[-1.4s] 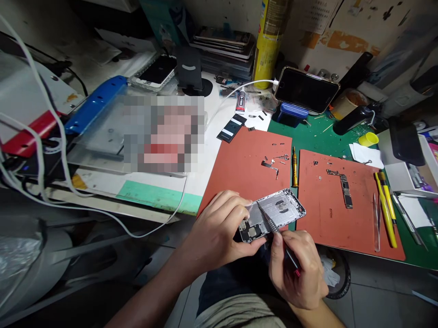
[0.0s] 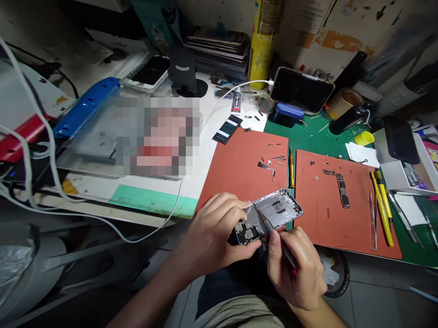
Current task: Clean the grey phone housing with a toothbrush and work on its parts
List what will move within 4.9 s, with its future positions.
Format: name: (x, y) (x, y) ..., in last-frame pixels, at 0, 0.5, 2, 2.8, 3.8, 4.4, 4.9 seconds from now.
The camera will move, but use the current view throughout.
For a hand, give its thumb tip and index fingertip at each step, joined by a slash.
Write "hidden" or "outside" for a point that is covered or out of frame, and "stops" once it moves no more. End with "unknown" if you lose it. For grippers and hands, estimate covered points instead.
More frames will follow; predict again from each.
metal tweezers with red end: (276, 238) (277, 238) (278, 241) (294, 239) (285, 232) (282, 229) (288, 232)
left hand: (256, 232)/(249, 225) (257, 233)/(250, 225) (263, 243)/(248, 226) (258, 234)/(251, 220) (254, 235)/(255, 216) (253, 234)/(254, 220) (254, 231)/(250, 226)
right hand: (272, 234)/(280, 237) (271, 234)/(280, 237) (267, 233)/(275, 232) (286, 232)/(305, 234) (280, 231)/(285, 235) (280, 233)/(279, 234) (279, 226)/(285, 231)

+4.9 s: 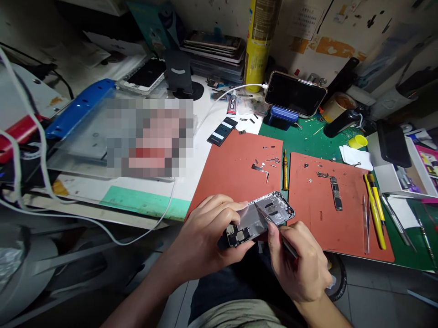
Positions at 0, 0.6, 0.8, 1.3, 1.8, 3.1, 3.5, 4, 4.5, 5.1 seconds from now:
metal tweezers with red end: (279, 235) (276, 233) (276, 233) (273, 241) (269, 238) (345, 225) (326, 209) (333, 220) (333, 220) hidden
left hand: (246, 234)/(241, 229) (246, 234)/(243, 228) (246, 233)/(242, 228) (244, 236)/(242, 226) (245, 237)/(243, 227) (240, 231)/(244, 224) (243, 232)/(256, 216) (241, 236)/(255, 216) (242, 234)/(255, 214) (243, 232)/(254, 207)
right hand: (271, 229)/(276, 235) (270, 229)/(276, 236) (271, 229)/(277, 234) (266, 234)/(273, 235) (263, 236)/(268, 238) (341, 238)/(347, 232) (327, 217)/(327, 207) (297, 161)/(292, 164) (278, 145)/(274, 150) (284, 201)/(278, 206)

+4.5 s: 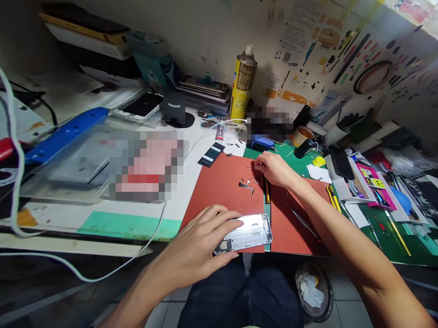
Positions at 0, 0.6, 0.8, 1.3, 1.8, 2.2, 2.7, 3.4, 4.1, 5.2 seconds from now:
right hand: (260, 166)/(257, 169) (268, 213)/(263, 218) (264, 212)/(260, 218) (263, 215)/(254, 216) (264, 215)/(256, 218) (263, 213)/(255, 215) (262, 211)/(257, 218) (263, 215)/(255, 215) (263, 218)/(257, 215) (265, 218)/(264, 222)

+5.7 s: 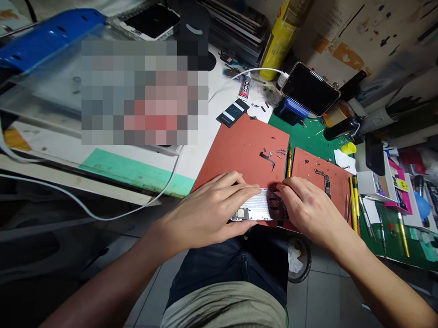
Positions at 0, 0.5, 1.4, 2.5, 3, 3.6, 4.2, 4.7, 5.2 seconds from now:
left hand: (252, 217)/(262, 191) (251, 218)/(263, 191) (248, 217)/(261, 192) (249, 220)/(265, 191) (251, 219)/(267, 194) (251, 219)/(264, 200) (254, 210)/(262, 204) (252, 207)/(254, 213) (248, 206)/(256, 213)
right hand: (286, 195)/(277, 192) (283, 193)/(276, 194) (280, 136)/(272, 139) (276, 165)/(273, 171) (271, 188)/(269, 195) (272, 194)/(268, 196) (271, 216)/(270, 199) (266, 216)/(255, 198) (267, 207)/(260, 204)

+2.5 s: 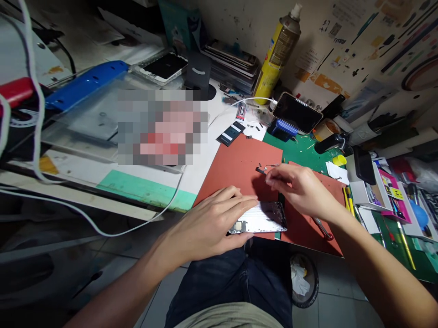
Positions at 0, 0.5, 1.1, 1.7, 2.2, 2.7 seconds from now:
grey phone housing: (257, 218) (255, 221) (255, 220) (257, 218) (257, 216) (248, 217)
left hand: (248, 232)/(261, 203) (249, 231)/(263, 206) (249, 231)/(261, 211) (251, 222)/(258, 216) (249, 219)/(251, 225) (245, 218)/(253, 224)
right hand: (270, 179)/(268, 184) (266, 200)/(265, 207) (267, 206)/(264, 208) (267, 227)/(266, 211) (262, 227)/(251, 210) (261, 217)/(257, 216)

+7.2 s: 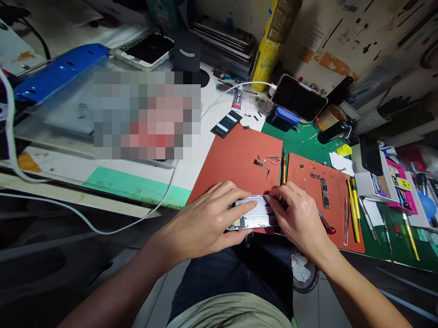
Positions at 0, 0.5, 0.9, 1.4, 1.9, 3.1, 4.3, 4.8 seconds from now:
right hand: (272, 195)/(270, 201) (275, 198)/(264, 193) (272, 201)/(267, 197) (272, 200)/(267, 198) (270, 201)/(264, 199) (278, 196)/(269, 192) (269, 200)/(267, 198) (272, 202)/(264, 197)

